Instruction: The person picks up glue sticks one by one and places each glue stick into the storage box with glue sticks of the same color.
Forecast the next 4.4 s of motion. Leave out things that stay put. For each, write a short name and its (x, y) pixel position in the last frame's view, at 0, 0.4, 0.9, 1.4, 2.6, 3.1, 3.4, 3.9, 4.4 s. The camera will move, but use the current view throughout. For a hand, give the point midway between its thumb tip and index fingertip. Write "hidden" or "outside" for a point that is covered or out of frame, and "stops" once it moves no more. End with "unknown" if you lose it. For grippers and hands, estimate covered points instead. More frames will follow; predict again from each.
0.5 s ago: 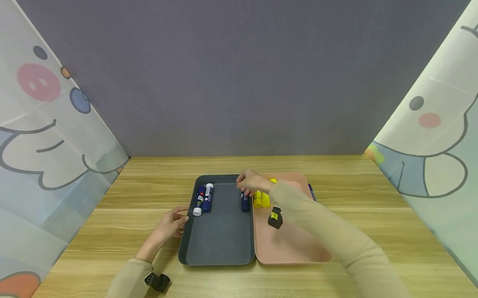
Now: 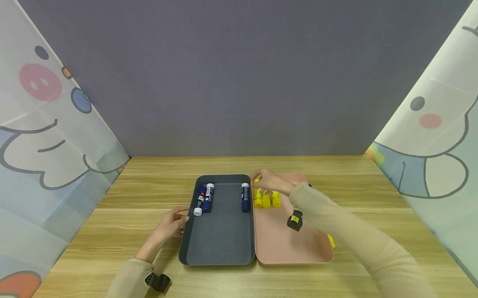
right hand: (251, 186) (266, 185) (284, 182) (303, 182) (318, 191) (317, 193) stops

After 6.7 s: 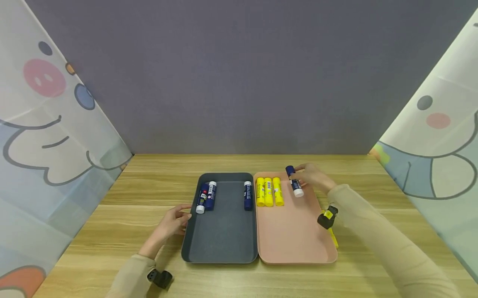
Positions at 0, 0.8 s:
blue glue stick: (294, 181) (269, 182)
right hand: (295, 174) (267, 176)

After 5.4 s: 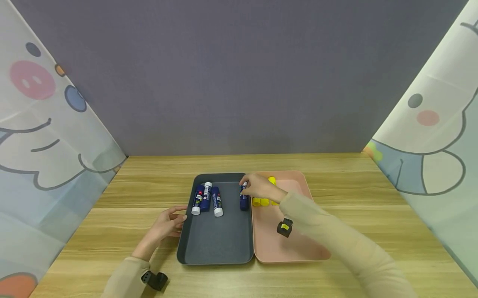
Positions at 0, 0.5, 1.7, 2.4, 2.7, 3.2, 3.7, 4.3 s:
right hand: (240, 192) (260, 191) (306, 197) (323, 207) (325, 211) (325, 216) (327, 219) (326, 221)

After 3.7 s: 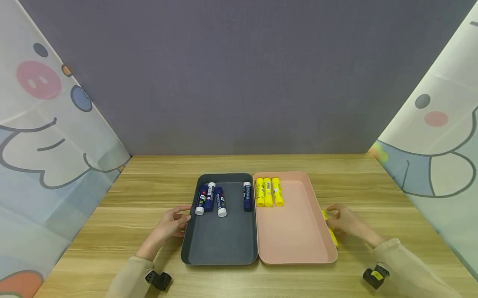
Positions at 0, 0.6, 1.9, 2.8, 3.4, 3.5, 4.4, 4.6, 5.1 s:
yellow glue stick: (330, 228) (332, 228) (334, 221) (323, 201) (306, 191) (303, 190) (292, 190) stops
right hand: (332, 221) (330, 222) (335, 212) (325, 193) (305, 182) (302, 182) (292, 184) (291, 185) (288, 187)

